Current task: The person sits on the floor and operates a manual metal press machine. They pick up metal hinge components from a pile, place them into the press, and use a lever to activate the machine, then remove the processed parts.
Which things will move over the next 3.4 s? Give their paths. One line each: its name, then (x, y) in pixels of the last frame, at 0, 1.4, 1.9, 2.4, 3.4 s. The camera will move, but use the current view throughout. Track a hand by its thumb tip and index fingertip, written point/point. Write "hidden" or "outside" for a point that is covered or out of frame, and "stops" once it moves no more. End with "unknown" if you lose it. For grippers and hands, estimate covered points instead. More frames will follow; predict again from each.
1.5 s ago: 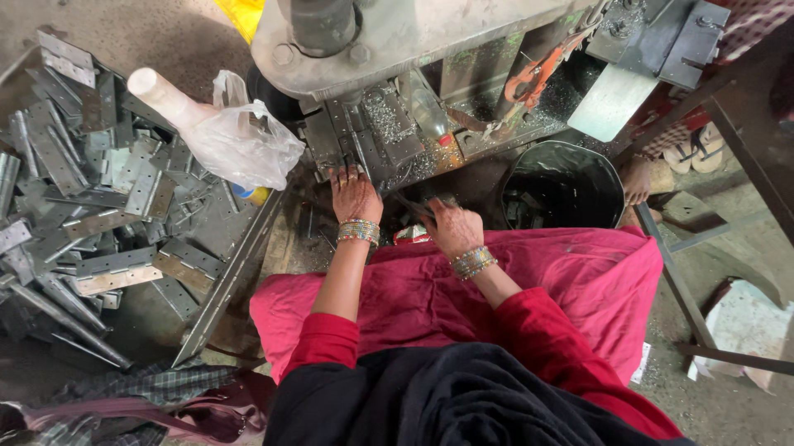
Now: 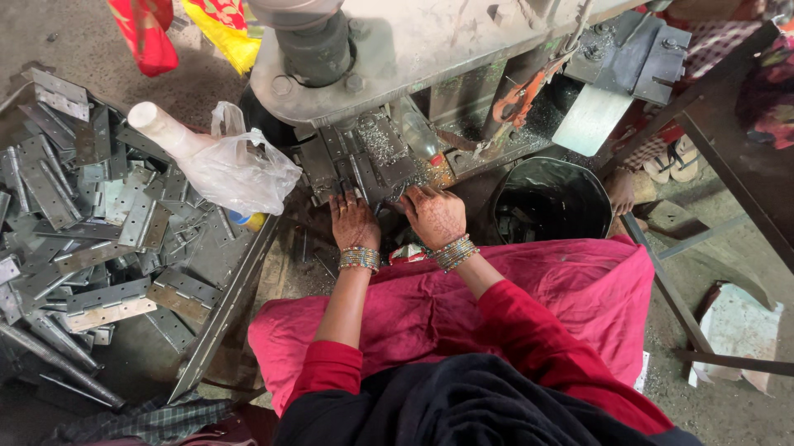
curved metal press lever: (395, 204) (395, 202) (396, 201) (394, 200) (374, 216)
left hand: (367, 209)/(358, 200) (367, 206)/(356, 192) (366, 205)/(356, 192) (366, 200)/(356, 188) (354, 189)/(341, 179)
right hand: (403, 200)/(411, 198) (404, 200)/(412, 197) (404, 199)/(412, 196) (405, 197)/(412, 195) (388, 206)/(394, 203)

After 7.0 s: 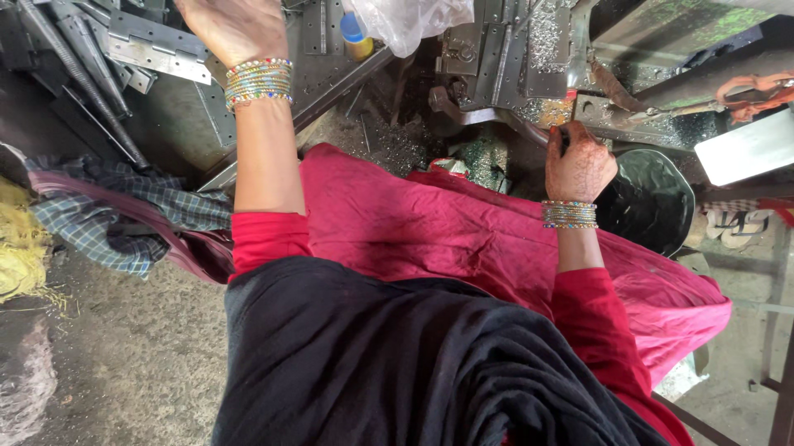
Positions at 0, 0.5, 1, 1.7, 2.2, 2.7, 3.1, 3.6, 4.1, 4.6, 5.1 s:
rusty brown and grey hinge: hidden (237, 72) (237, 72) (237, 72) (272, 79) (277, 74) (275, 74) (273, 94) stops
right hand: (554, 128)/(564, 133) (553, 129)/(566, 136) (555, 130)/(567, 135) (549, 130)/(559, 137) (546, 134)/(558, 134) (552, 132)/(559, 136) (549, 131)/(555, 133) (543, 138)/(555, 137) (539, 136)/(552, 133) (539, 135)/(551, 137) (533, 133)/(545, 136)

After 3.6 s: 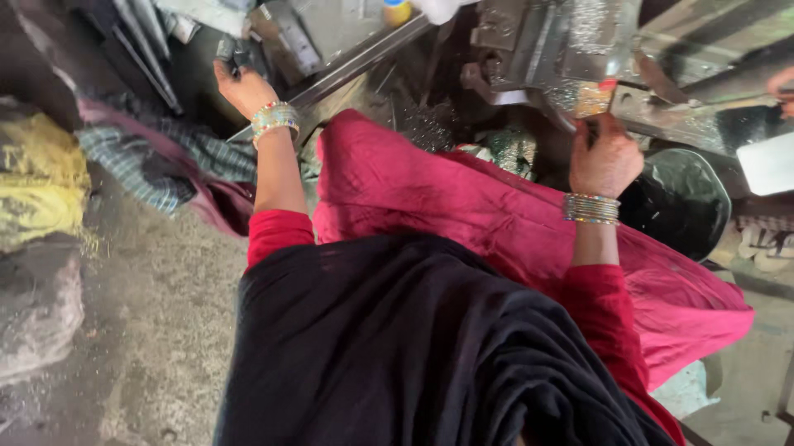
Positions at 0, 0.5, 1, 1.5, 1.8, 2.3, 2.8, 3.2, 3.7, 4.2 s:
curved metal press lever: (536, 99) (538, 98) (548, 95) (553, 100) (541, 110) (535, 129) (542, 129) (557, 111) (572, 100) (567, 106)
left hand: (245, 64)/(226, 51) (280, 73)/(257, 62) (236, 76)/(207, 51) (527, 65)/(518, 59) (524, 67)/(516, 45) (520, 78)/(517, 44) (532, 83)/(527, 57) (534, 71)/(529, 54) (543, 81)/(534, 49) (529, 76)/(527, 51)
right hand: (579, 122)/(592, 122) (575, 120)/(589, 117) (575, 118)/(588, 121) (569, 117)/(582, 121) (546, 146)/(563, 148) (541, 151)/(558, 159) (544, 156)/(561, 166) (559, 134)/(575, 145) (581, 108)/(599, 116) (577, 114)/(592, 118)

